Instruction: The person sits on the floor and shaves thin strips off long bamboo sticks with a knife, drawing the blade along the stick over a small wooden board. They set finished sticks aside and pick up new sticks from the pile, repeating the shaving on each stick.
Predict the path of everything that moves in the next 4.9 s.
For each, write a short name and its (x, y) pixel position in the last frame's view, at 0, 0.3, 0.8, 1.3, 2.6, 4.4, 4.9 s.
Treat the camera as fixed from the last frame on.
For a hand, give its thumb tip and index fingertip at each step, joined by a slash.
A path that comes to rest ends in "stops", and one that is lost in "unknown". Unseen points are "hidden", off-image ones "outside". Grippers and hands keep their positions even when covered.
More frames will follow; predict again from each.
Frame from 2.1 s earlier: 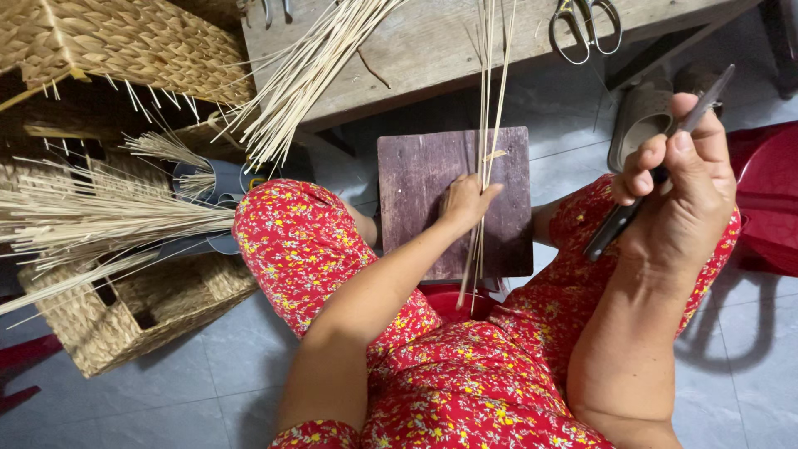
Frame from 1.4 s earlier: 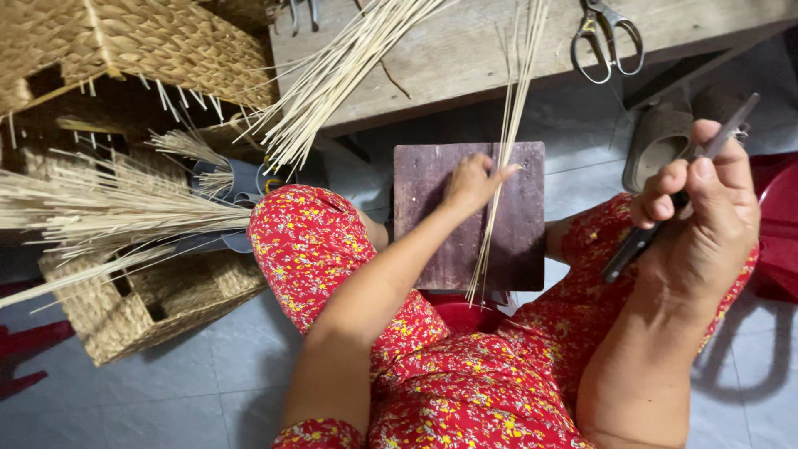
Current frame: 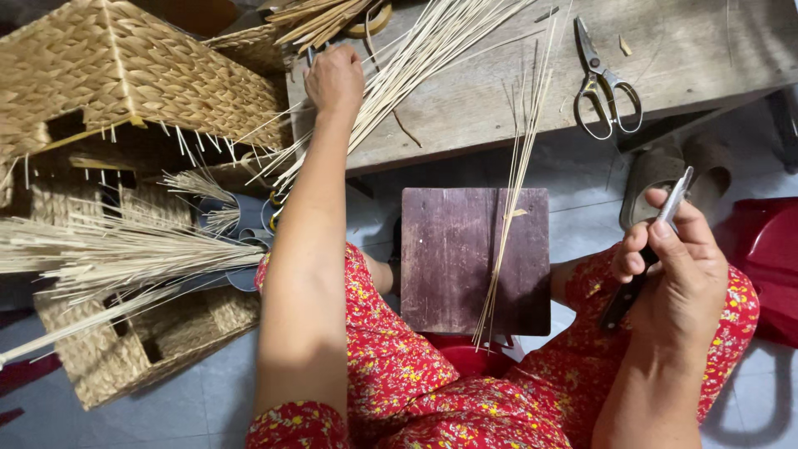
black-handled knife: (648, 247) (647, 248) (618, 252) (542, 263) (742, 275) hidden (542, 265)
thin bamboo stick: (339, 77) (308, 86) (347, 114) (579, 213) (568, 222) (488, 211) (560, 220)
left hand: (355, 54)/(354, 55) (334, 41)/(333, 48) (380, 98)/(375, 106) (512, 234)/(514, 227) (474, 223)/(479, 218) (474, 212)/(471, 207) (514, 233)/(513, 226)
right hand: (662, 224)/(657, 208) (659, 223)/(656, 209) (629, 229)/(620, 211) (538, 245)/(533, 214) (763, 243)/(765, 223) unknown

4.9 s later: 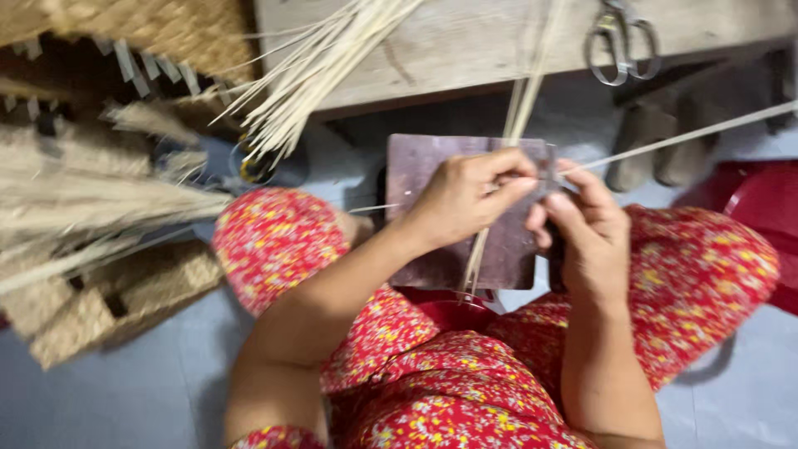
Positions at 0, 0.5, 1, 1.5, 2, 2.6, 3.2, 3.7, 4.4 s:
black-handled knife: (552, 218) (633, 210) (674, 212) outside (718, 222) (700, 226) (558, 243) (627, 212) (601, 223)
thin bamboo stick: (580, 167) (649, 167) (617, 174) (580, 158) (590, 175) (543, 119) (488, 80) (604, 141) (690, 163)
left hand: (529, 181)/(527, 174) (546, 181)/(544, 177) (528, 180)/(530, 175) (495, 161)/(499, 158) (509, 175)/(512, 169) (517, 134)/(522, 130) (534, 138)/(531, 126) (575, 178)/(580, 166) (559, 188)/(570, 176)
right hand: (558, 199)/(558, 167) (637, 188)/(628, 162) (688, 190)/(679, 162) outside (740, 193)/(734, 163) (723, 198)/(722, 165) (561, 225)/(550, 172) (641, 195)/(649, 147) (604, 206)/(604, 163)

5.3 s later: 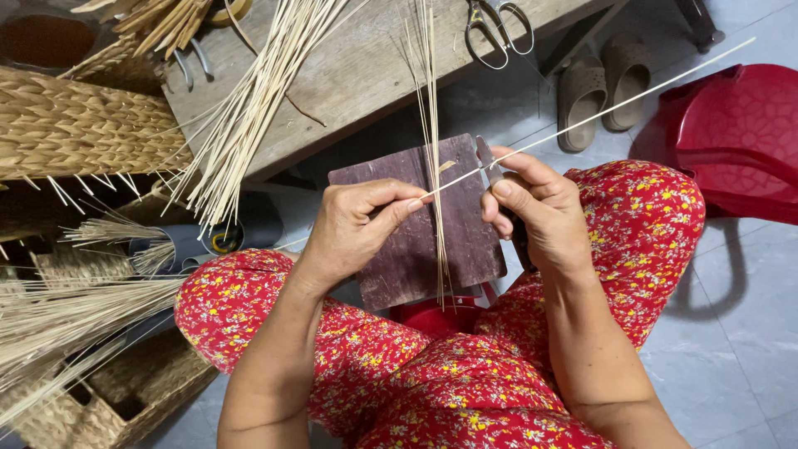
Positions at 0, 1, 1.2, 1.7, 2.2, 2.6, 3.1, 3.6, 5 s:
black-handled knife: (504, 203) (653, 163) (701, 156) (503, 200) (631, 169) (564, 201) (475, 219) (649, 168) (493, 212)
thin bamboo stick: (517, 151) (465, 169) (439, 122) (517, 147) (462, 169) (456, 123) (546, 131) (477, 149) (530, 144)
left hand: (417, 202)/(423, 193) (360, 201)/(370, 192) (347, 188)/(356, 180) (403, 197)/(409, 190) (361, 199)/(371, 192) (392, 176)/(401, 170) (438, 191)/(444, 183) (403, 187)/(411, 181) (422, 199)/(431, 195)
right hand: (502, 185)/(493, 151) (670, 138)/(670, 111) (722, 123)/(728, 90) (502, 179)/(489, 148) (653, 138)/(655, 110) (562, 166)/(567, 116) (469, 199)/(457, 168) (664, 127)/(669, 92) (493, 187)/(480, 159)

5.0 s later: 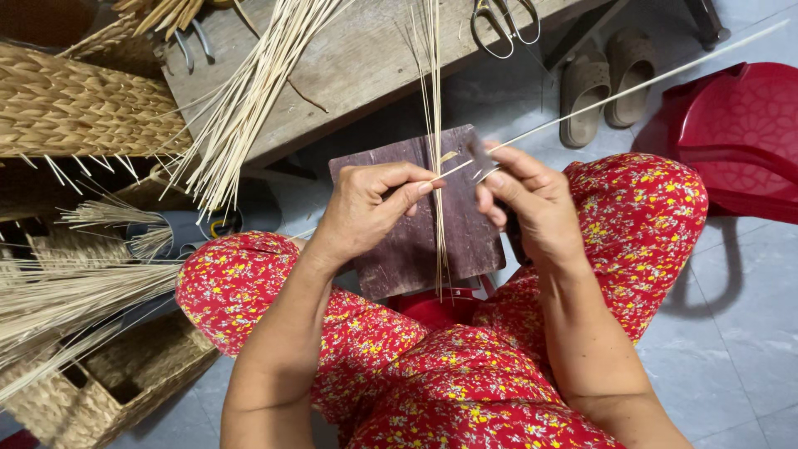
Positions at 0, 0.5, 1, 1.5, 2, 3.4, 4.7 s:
black-handled knife: (496, 200) (502, 197) (545, 177) (652, 168) (487, 202) (475, 205) (584, 165)
thin bamboo stick: (536, 130) (531, 128) (511, 139) (455, 159) (515, 125) (544, 124) (417, 147)
left hand: (425, 184)/(434, 180) (413, 185)/(422, 181) (405, 176)/(415, 167) (367, 179)/(378, 171) (432, 179)/(444, 170) (426, 178)/(433, 177) (427, 185)/(418, 171)
right hand: (497, 173)/(485, 145) (503, 173)/(495, 133) (547, 153)/(543, 121) (678, 128)/(684, 94) (492, 180)/(482, 140) (474, 186)/(462, 155) (594, 137)/(589, 114)

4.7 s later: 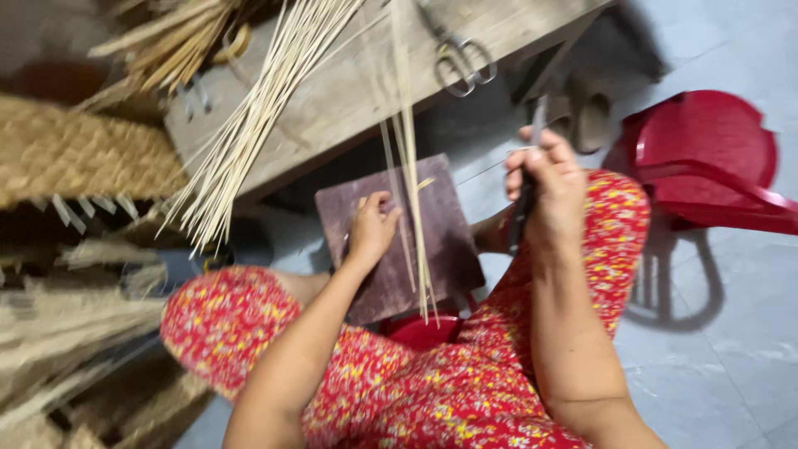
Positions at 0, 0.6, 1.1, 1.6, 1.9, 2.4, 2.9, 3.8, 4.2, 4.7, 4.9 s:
black-handled knife: (527, 175) (495, 212) (462, 181) (493, 191) (443, 199) (428, 196) (435, 200) (425, 225) (436, 212) (565, 165) (561, 179)
thin bamboo stick: hidden hidden hidden hidden hidden hidden (235, 104) (375, 107) (448, 161) (427, 177) (420, 152)
left hand: (402, 206)/(394, 194) (470, 244)/(468, 253) (458, 219)/(468, 225) (398, 188)/(395, 179) (235, 119)/(236, 118) (236, 113)/(233, 111) (220, 97)/(216, 99) (321, 149)/(325, 143) (380, 195)/(383, 187) (350, 204)/(353, 197) (352, 188)/(356, 182)
right hand: (531, 150)/(526, 132) (556, 145)/(546, 141) (543, 164)/(562, 129) (487, 183)/(476, 167) (446, 184)/(431, 177) (427, 184)/(413, 177) (435, 186)/(420, 179) (418, 209)/(409, 171) (436, 199)/(424, 174) (573, 147)/(576, 116) (569, 153)/(578, 114)

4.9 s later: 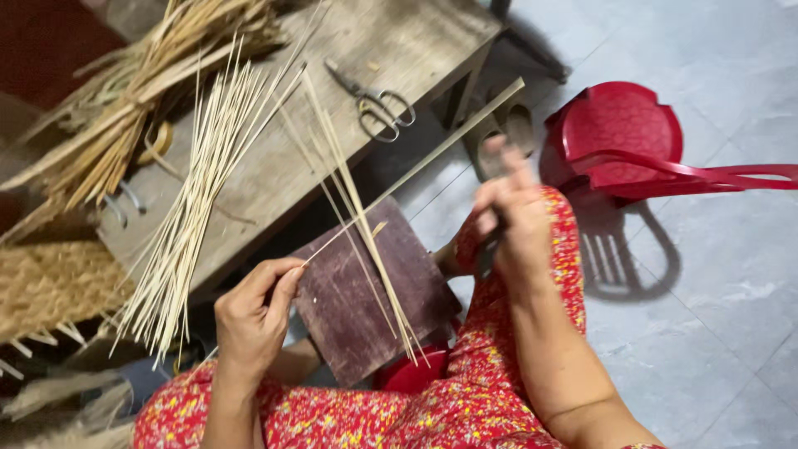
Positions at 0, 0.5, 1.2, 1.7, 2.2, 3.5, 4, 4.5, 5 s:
black-handled knife: (491, 212) (386, 289) (440, 234) (513, 198) (447, 237) (417, 257) (442, 236) (485, 211) (495, 215)
thin bamboo stick: (355, 218) (402, 220) (382, 241) (366, 246) (325, 239) (389, 238) (375, 248) (336, 268) (280, 237)
left hand: (297, 270)/(299, 264) (347, 278)/(349, 270) (318, 290)/(323, 285) (273, 300)/(280, 291) (296, 275)/(302, 268) (325, 293)/(328, 286) (305, 301)/(309, 294) (267, 310)/(272, 304) (228, 298)/(234, 294)
right hand: (490, 188)/(489, 150) (383, 275)/(361, 253) (435, 223)/(417, 205) (514, 181)/(496, 157) (449, 222)/(430, 187) (412, 249)/(397, 226) (439, 225)/(425, 202) (484, 195)/(472, 169) (489, 181)/(483, 151)

